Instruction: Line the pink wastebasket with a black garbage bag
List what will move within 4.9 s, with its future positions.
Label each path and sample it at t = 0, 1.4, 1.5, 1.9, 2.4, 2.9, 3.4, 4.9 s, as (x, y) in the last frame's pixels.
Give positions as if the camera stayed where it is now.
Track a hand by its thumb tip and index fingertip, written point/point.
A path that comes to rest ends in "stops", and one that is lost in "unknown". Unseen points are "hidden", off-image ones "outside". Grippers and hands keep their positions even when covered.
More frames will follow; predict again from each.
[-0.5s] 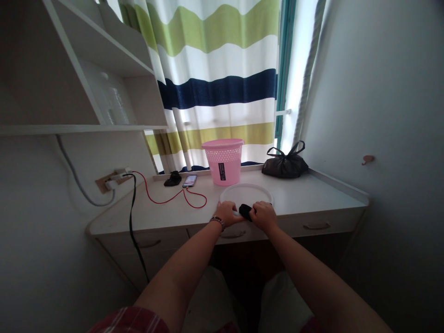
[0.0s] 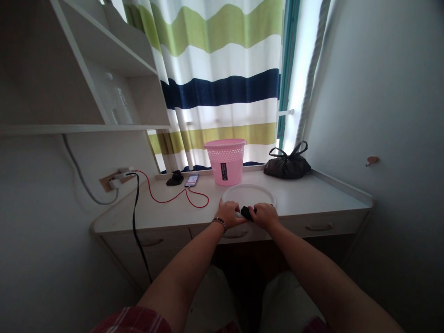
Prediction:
black cloth: (248, 213) hidden hidden (254, 213) (255, 211) (240, 216) (259, 218) (260, 210)

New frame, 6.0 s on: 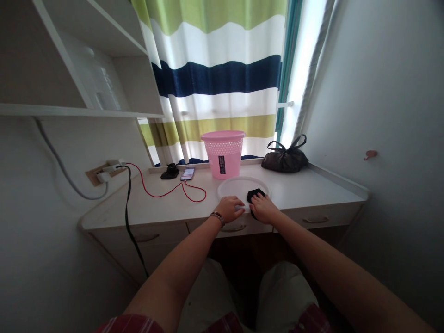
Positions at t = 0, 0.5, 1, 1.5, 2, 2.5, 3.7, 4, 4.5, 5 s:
black cloth: (255, 198) (255, 195) (260, 190) (260, 184) (261, 187) (263, 191) stops
left hand: (244, 211)/(244, 208) (242, 207)/(240, 208) (243, 204)/(235, 208) (238, 205)/(230, 206) (264, 212)/(260, 202) (262, 213)/(260, 202) (260, 208)/(261, 204) (258, 209)/(260, 204) (243, 212)/(246, 207) (262, 207)/(259, 205)
right hand: (251, 206)/(252, 201) (249, 198)/(251, 195) (253, 193)/(256, 189) (256, 190)/(260, 181) unknown

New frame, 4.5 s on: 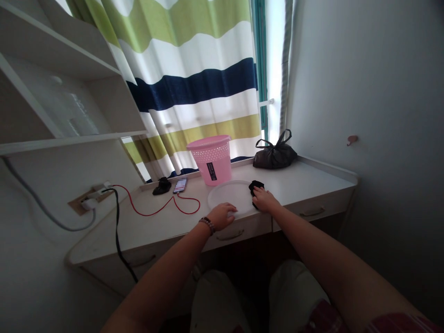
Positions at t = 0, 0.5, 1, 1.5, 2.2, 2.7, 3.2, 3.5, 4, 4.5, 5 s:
left hand: (236, 218)/(239, 212) (254, 209)/(252, 208) (234, 217)/(236, 215) (252, 217)/(251, 207) (250, 217)/(248, 209) (249, 218)/(246, 210) (248, 214)/(246, 210) stops

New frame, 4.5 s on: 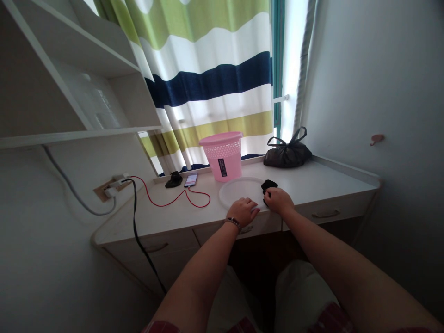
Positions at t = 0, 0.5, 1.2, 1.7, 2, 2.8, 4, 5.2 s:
white plastic ring: (245, 195) (245, 195) (244, 195) (244, 195) (244, 194) (246, 191) (248, 190) (260, 200)
black cloth: (268, 187) (268, 187) (268, 187) (268, 187) (269, 187) (265, 181) (236, 178) (268, 185)
left hand: (259, 210)/(257, 207) (259, 210)/(257, 207) (259, 210)/(257, 207) (259, 210)/(256, 207) (258, 210)/(256, 207) (246, 209)/(245, 207) (247, 211)/(245, 206) (250, 221)/(246, 212)
right hand: (267, 193)/(268, 197) (267, 193)/(268, 197) (267, 194)/(268, 197) (267, 193)/(267, 196) (266, 194)/(266, 195) (266, 188)/(262, 180) (230, 185)/(231, 180) (265, 190)/(266, 191)

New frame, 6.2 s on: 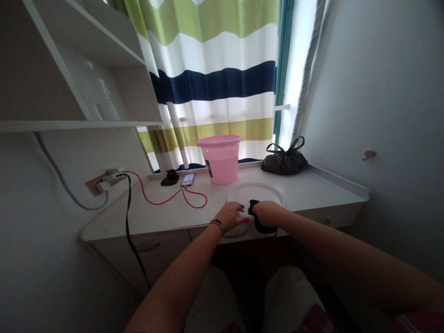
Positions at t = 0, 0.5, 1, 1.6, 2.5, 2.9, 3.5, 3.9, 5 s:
white plastic ring: (255, 201) (255, 202) (249, 203) (242, 204) (244, 203) (248, 205) stops
black cloth: (262, 218) (275, 195) (270, 196) (264, 197) (264, 195) (264, 194) (264, 193) (265, 193) (258, 188)
left hand: (248, 220)/(244, 212) (249, 220)/(244, 213) (252, 219)/(246, 214) (262, 226)/(257, 221) (232, 209)/(234, 205) (225, 210)/(237, 208) (273, 225)/(266, 216) (254, 233)/(260, 227) (222, 199)/(226, 190)
right hand: (261, 221)/(257, 216) (280, 198)/(274, 193) (270, 205)/(270, 195) (265, 206)/(264, 194) (264, 202)/(264, 188) unknown

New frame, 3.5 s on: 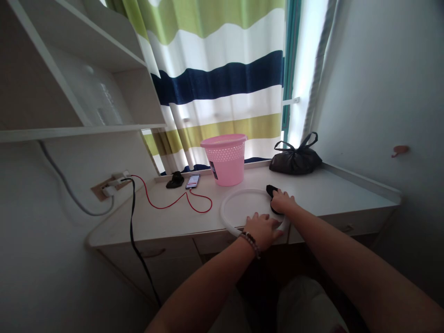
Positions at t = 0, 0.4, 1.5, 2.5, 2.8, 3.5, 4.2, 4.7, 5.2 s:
white plastic ring: (255, 213) (254, 215) (254, 212) (255, 210) (254, 208) (254, 210) (254, 209) (253, 207) (289, 199)
black cloth: (274, 196) (275, 196) (267, 191) (251, 185) (250, 184) (255, 186) (256, 186) (291, 177) (338, 180)
left hand: (285, 235)/(277, 224) (264, 245)/(271, 238) (227, 203)/(231, 193) (238, 188)/(238, 185) (239, 186)/(236, 186) (240, 185)/(236, 187) (240, 186)/(236, 187) (242, 185)/(238, 186) (269, 181)/(268, 179)
right hand: (276, 199)/(275, 193) (276, 199)/(276, 194) (269, 193)/(265, 187) (249, 184)/(252, 182) (248, 182)/(253, 184) (251, 186)/(256, 184) (252, 184)/(255, 184) (299, 169)/(296, 173) (343, 175)/(340, 177)

